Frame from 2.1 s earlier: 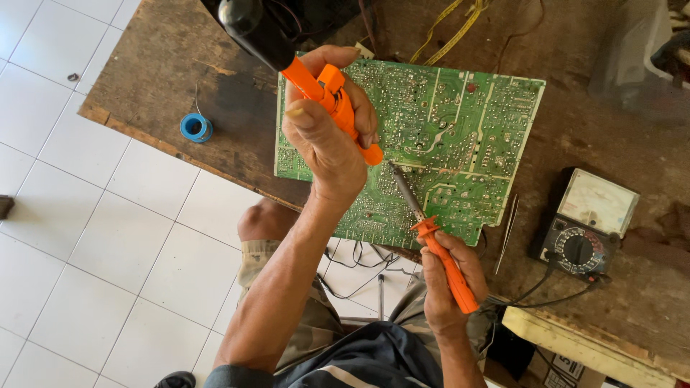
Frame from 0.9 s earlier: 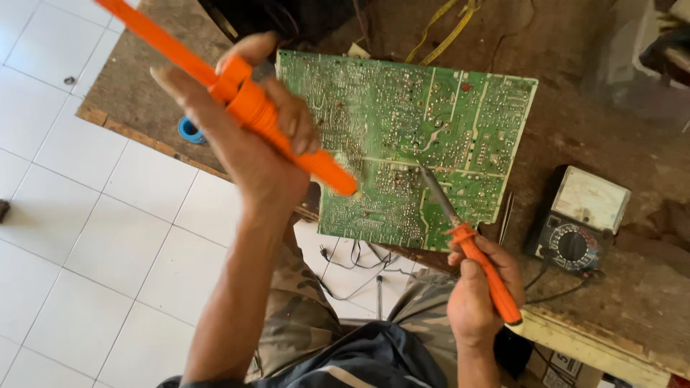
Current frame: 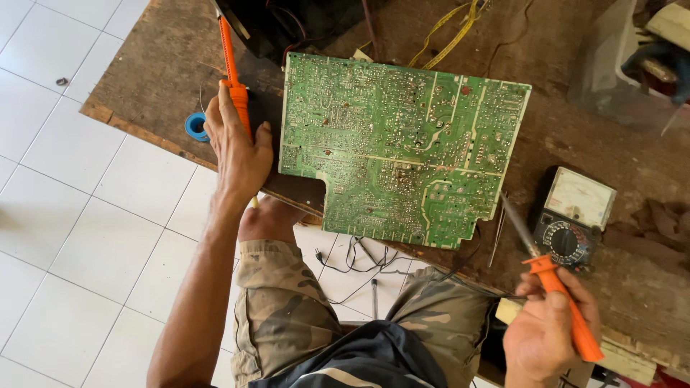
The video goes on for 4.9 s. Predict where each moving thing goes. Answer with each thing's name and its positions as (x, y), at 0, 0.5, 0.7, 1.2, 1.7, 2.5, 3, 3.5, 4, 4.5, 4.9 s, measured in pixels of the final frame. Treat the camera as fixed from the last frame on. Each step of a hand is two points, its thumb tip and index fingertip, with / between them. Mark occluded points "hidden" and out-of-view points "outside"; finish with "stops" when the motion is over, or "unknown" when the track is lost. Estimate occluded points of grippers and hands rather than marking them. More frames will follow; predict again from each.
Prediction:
orange desoldering pump: (237, 102) (239, 103) (239, 113) (308, 287) (361, 325) (411, 260) (291, 162) (305, 157) (311, 152) (313, 146) (315, 145)
orange soldering iron: (544, 269) (574, 288) (545, 276) (514, 264) (463, 252) (473, 165) (474, 189) (458, 202) (453, 203) (451, 206) (447, 206)
left hand: (263, 130)/(223, 84) (251, 138)/(220, 89) (250, 141)/(217, 99) (329, 302)/(317, 282) (387, 363)/(366, 307) (459, 306)/(418, 243) (284, 159)/(319, 150) (267, 161)/(327, 129) (275, 154)/(333, 123) (283, 151)/(333, 125) (286, 148)/(333, 124)
right hand: (556, 302)/(561, 275) (586, 318)/(590, 294) (558, 305)/(562, 278) (521, 307)/(531, 274) (473, 290)/(472, 256) (471, 203)/(474, 171) (491, 209)/(491, 188) (469, 215)/(472, 200) (462, 218)/(467, 203) (465, 222)/(468, 207) (458, 223)/(460, 207)

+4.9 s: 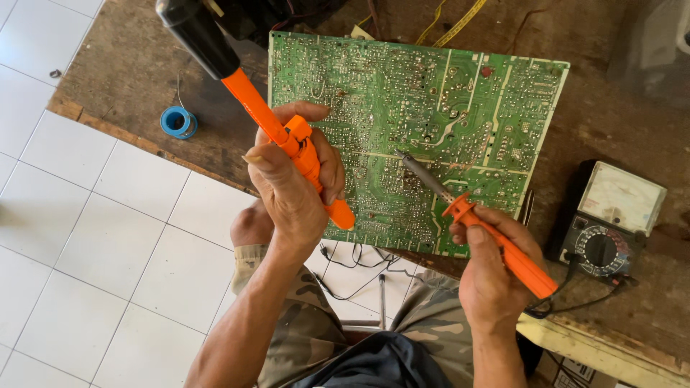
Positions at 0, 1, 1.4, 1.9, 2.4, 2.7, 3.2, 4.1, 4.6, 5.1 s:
orange desoldering pump: (296, 149) (281, 152) (298, 148) (300, 149) (299, 152) (300, 152) (303, 150) stops
orange soldering iron: (464, 211) (458, 209) (458, 210) (461, 218) (450, 218) (445, 222) (438, 227) stops
left hand: (252, 159)/(322, 120) (227, 166)/(310, 99) (254, 166)/(323, 100) (261, 170)/(326, 108) (262, 173)/(328, 110) (266, 172)/(330, 110) (269, 170)/(331, 111) (272, 173)/(334, 111) stops
right hand: (477, 231)/(478, 212) (470, 222)/(474, 206) (465, 232)/(471, 212) (459, 241)/(480, 222) (449, 241)/(470, 224) (441, 244)/(461, 227) (432, 249)/(451, 232) stops

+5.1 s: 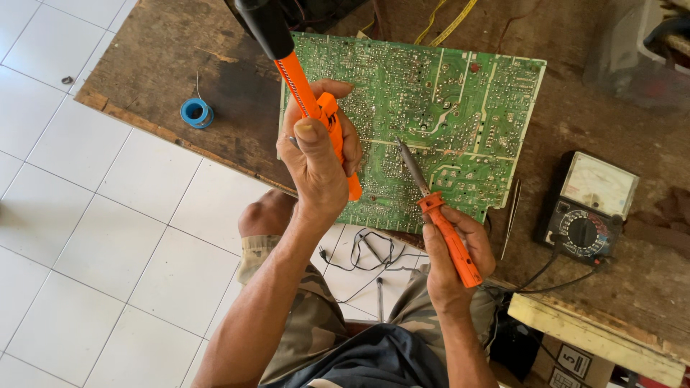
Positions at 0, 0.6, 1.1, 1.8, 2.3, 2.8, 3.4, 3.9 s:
orange desoldering pump: (323, 119) (325, 118) (327, 118) (347, 59) (370, 76) (359, 66) (208, 105) (236, 96)
orange soldering iron: (433, 207) (432, 206) (440, 204) (435, 208) (435, 207) (436, 207) (451, 210) (459, 213)
left hand: (299, 129)/(346, 88) (301, 127)/(347, 89) (301, 127)/(347, 88) (325, 60)/(363, 13) (363, 94)/(391, 49) (343, 79)/(377, 39) (231, 115)/(198, 95) (252, 129)/(215, 81)
right hand: (426, 227)/(444, 212) (428, 225)/(446, 210) (434, 224)/(449, 207) (434, 228)/(448, 212) (433, 228)/(448, 212) (436, 228)/(449, 213) (453, 233)/(468, 213) (461, 236)/(476, 216)

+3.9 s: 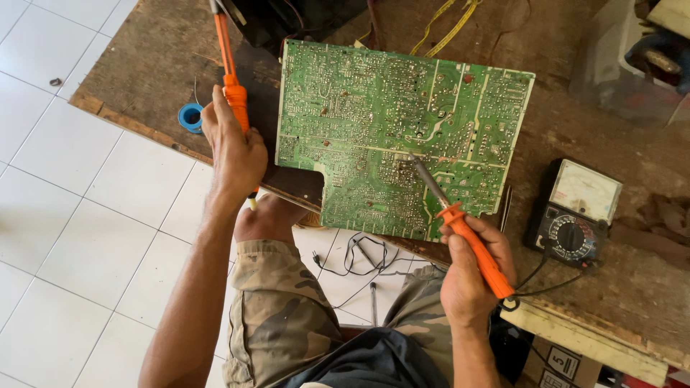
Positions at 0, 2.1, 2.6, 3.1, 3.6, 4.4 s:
orange desoldering pump: (235, 102) (247, 98) (253, 102) stops
left hand: (250, 134)/(214, 87) (283, 148)/(255, 106) (292, 152)/(281, 122) stops
right hand: (456, 240)/(470, 220) (642, 350)/(646, 343) (436, 168)/(437, 167) (412, 145)/(417, 150) (410, 152)/(410, 165) (409, 146)/(412, 151)

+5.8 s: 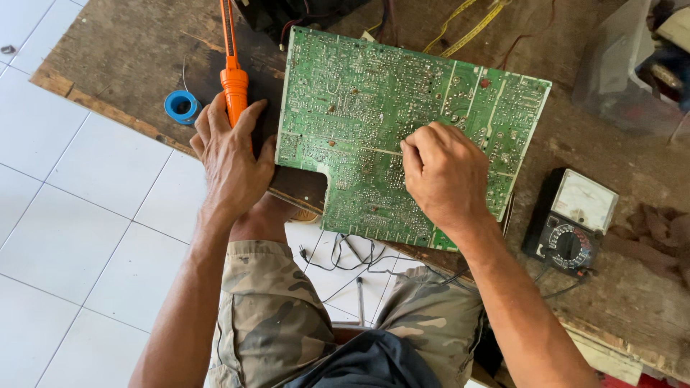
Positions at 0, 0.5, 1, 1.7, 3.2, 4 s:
right hand: (406, 141)/(410, 150) (404, 147)/(404, 161) (440, 165)/(438, 170) (402, 150)/(404, 162) (410, 141)/(412, 149) (409, 145)/(406, 154)

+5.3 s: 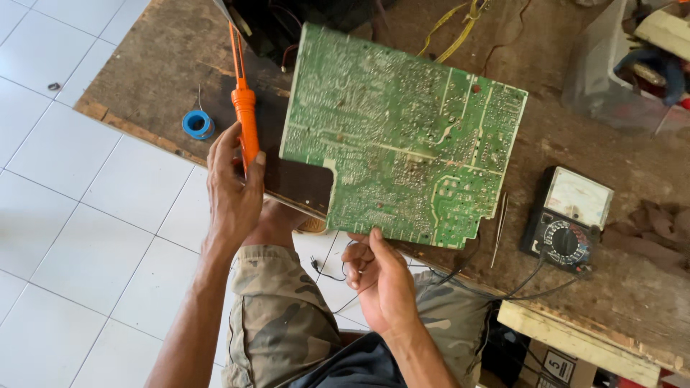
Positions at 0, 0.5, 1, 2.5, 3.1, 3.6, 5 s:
left hand: (258, 158)/(242, 125) (305, 175)/(310, 163) (351, 162)/(362, 171) (353, 165)/(363, 171) (350, 169)/(360, 171) (349, 170)/(362, 173) (350, 170)/(362, 161)

